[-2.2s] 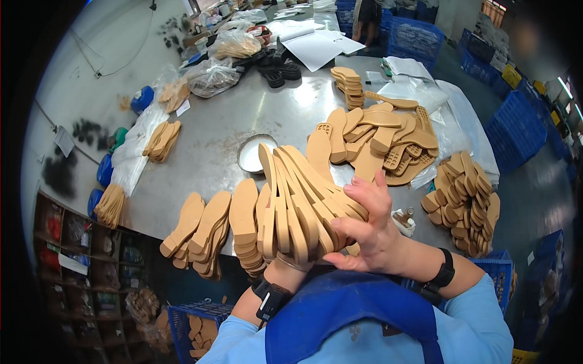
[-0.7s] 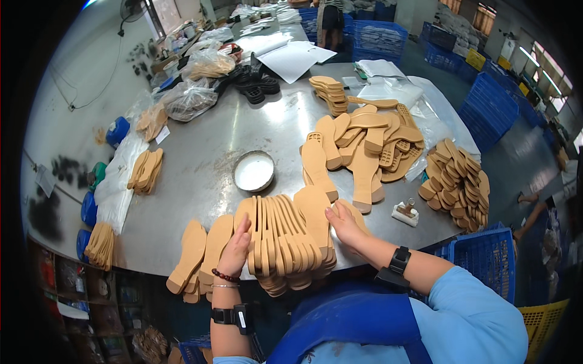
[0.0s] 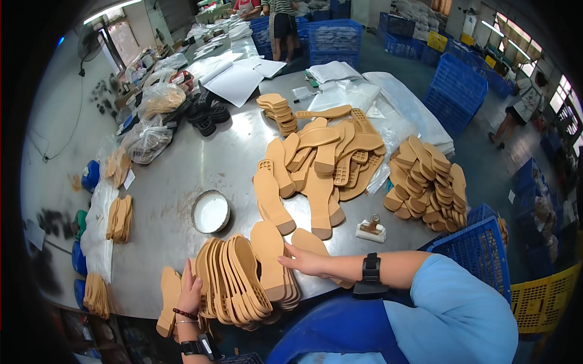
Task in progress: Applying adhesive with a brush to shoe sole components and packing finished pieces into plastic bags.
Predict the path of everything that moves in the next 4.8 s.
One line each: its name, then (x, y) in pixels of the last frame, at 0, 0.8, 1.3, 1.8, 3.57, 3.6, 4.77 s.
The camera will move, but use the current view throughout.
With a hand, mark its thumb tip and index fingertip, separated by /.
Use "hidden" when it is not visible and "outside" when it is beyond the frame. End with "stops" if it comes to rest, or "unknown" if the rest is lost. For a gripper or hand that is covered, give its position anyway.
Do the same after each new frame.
bunch of tan shoe soles: (232, 280) (229, 296) (222, 295) (224, 294) (239, 268) stops
clear plastic bag: (394, 127) (394, 127) (389, 117) (379, 94) outside outside hidden
left hand: (207, 279)/(196, 260) (200, 293)/(195, 286) (196, 293)/(194, 291) (194, 292)/(193, 289) outside outside outside
right hand: (276, 257)/(280, 238) (386, 115)/(391, 118) (381, 125)/(380, 126) (385, 90)/(390, 92) (240, 299)/(227, 303) (244, 294)/(229, 295) (288, 238)/(298, 231)

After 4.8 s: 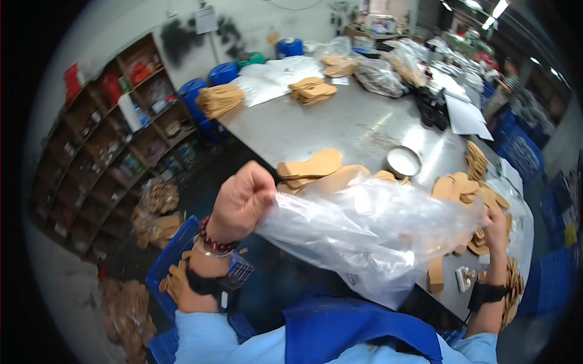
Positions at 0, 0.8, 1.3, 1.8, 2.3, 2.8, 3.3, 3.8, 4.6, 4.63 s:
clear plastic bag: (369, 237) (446, 263) (403, 209) (399, 218) (385, 223) (385, 220) (391, 222) (392, 208) (390, 213) (389, 214)
metal bowl of white adhesive: (403, 162) (403, 162) (403, 162) (403, 162) (403, 162) (402, 153) (407, 145) stops
left hand: (279, 196)/(279, 195) (339, 273)/(360, 272) (357, 151)/(357, 142) (347, 197)/(354, 188) (347, 205)/(348, 192) (347, 205)/(348, 202) (343, 203)/(345, 207) (359, 176)/(355, 169) (340, 201)/(345, 200) (339, 200)/(345, 199)
right hand: (474, 214)/(480, 216) (487, 269)/(481, 259) (441, 221)/(439, 218) (445, 210)/(443, 212) (416, 179)/(413, 181) (408, 165)/(408, 167) (440, 178)/(436, 181) (430, 218)/(433, 217) (427, 243)/(422, 240) (426, 245)/(420, 243)

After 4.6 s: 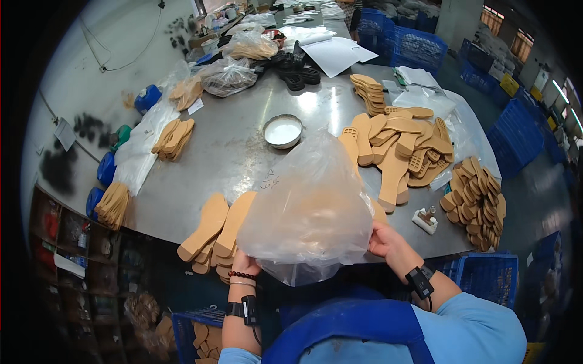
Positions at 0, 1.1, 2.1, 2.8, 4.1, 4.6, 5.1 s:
bunch of tan shoe soles: (303, 218) (304, 223) (299, 236) (337, 232) stops
clear plastic bag: (307, 214) (313, 222) (306, 226) (319, 214) (370, 234) (362, 253) (342, 249)
left hand: (252, 237)/(258, 230) (252, 225)/(260, 222) (250, 237)/(258, 238) (280, 211)/(284, 208) outside/(150, 301) (307, 218)/(330, 204) (290, 226)/(289, 232)
right hand: (366, 218)/(358, 217) (352, 218)/(347, 220) (343, 224)/(338, 227) (355, 243)/(347, 239) (411, 43)/(405, 31) (301, 218)/(296, 199) (278, 196)/(291, 210)

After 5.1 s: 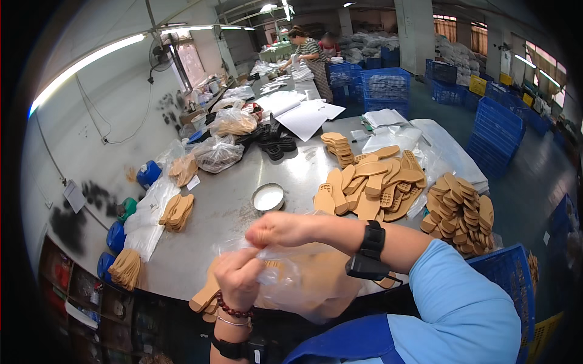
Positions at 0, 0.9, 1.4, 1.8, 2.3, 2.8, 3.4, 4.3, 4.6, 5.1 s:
bunch of tan shoe soles: (310, 278) (310, 278) (310, 278) (310, 278) (416, 227) (520, 163) hidden hidden hidden hidden
clear plastic bag: (305, 278) (315, 271) (324, 272) (323, 268) (417, 202) (520, 157) hidden hidden hidden hidden
metal clip brush with white pad: (408, 246) (408, 246) (408, 246) (408, 246) (408, 246) (408, 246) (407, 249) (336, 151) (271, 185) (263, 198)
left hand: (262, 264)/(261, 268) (245, 260)/(246, 243) (272, 256)/(270, 234) (252, 253)/(260, 231) (240, 187)/(231, 147) (269, 225)/(268, 214) (352, 189)/(351, 194) (337, 206)/(330, 202) (335, 227)/(335, 225) (338, 223)/(337, 211)
right hand: (248, 242)/(264, 254) (261, 277)/(256, 271) (297, 237)/(297, 246) (274, 257)/(275, 250) (415, 115)/(418, 117) (541, 123)/(542, 116) (411, 244)/(413, 230) (340, 150)/(344, 139) (276, 189)/(276, 178) (270, 198)/(267, 196)

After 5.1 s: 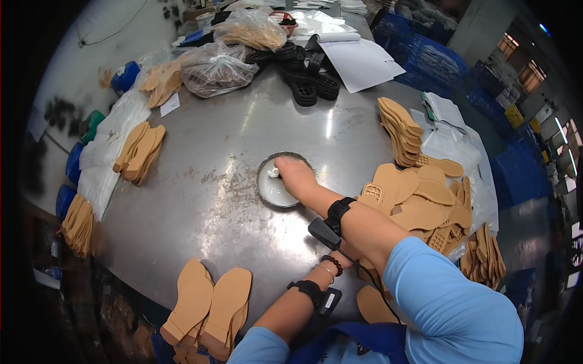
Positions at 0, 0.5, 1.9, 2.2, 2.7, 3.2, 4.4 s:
metal clip brush with white pad: (275, 173) (420, 180) (330, 292) (345, 263) (322, 329) (352, 284) (417, 310)
tan shoe sole: hidden hidden (329, 300) (330, 296) (335, 298) (335, 305) (283, 286)
left hand: (372, 246)/(374, 226) (387, 222)/(382, 192) (319, 326)/(305, 313) (314, 325)/(304, 309) (306, 329)/(303, 308) (317, 334)/(309, 312) (377, 268)/(365, 253)
right hand: (285, 174)/(280, 169) (422, 181)/(424, 177) (341, 282)/(340, 278) (347, 270)/(346, 265) (329, 322)/(328, 319) (355, 285)/(359, 279) (416, 312)/(425, 299)

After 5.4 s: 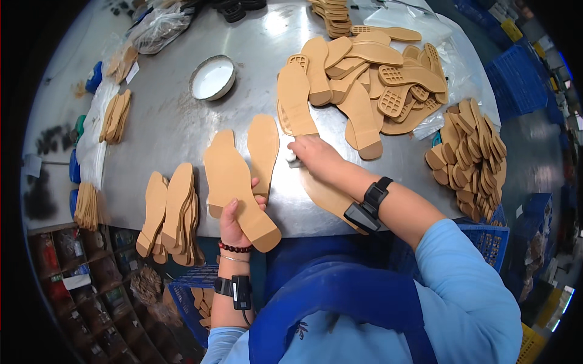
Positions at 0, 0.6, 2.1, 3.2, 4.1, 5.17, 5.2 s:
metal clip brush with white pad: (294, 157) (350, 163) (353, 153) (351, 170) (357, 172) stops
tan shoe sole: (239, 193) (257, 216) (241, 173) (251, 175) (239, 146) stops
tan shoe sole: (295, 100) (295, 100) (295, 100) (295, 100) (259, 152) (249, 162) (251, 163)
tan shoe sole: (316, 70) (316, 70) (316, 70) (316, 70) (313, 63) (292, 118) (293, 119)
left hand: (234, 199)/(245, 177) (230, 221)/(273, 195) (226, 177)/(269, 161) (243, 190)/(283, 176) (217, 163)/(263, 134) (223, 171)/(256, 152) (226, 169)/(259, 152)
right hand: (307, 161)/(295, 153) (355, 159)/(359, 135) (343, 160)/(349, 142) (343, 159)/(340, 150) (316, 101)/(316, 75) (307, 124)/(294, 122) (311, 115)/(298, 110)

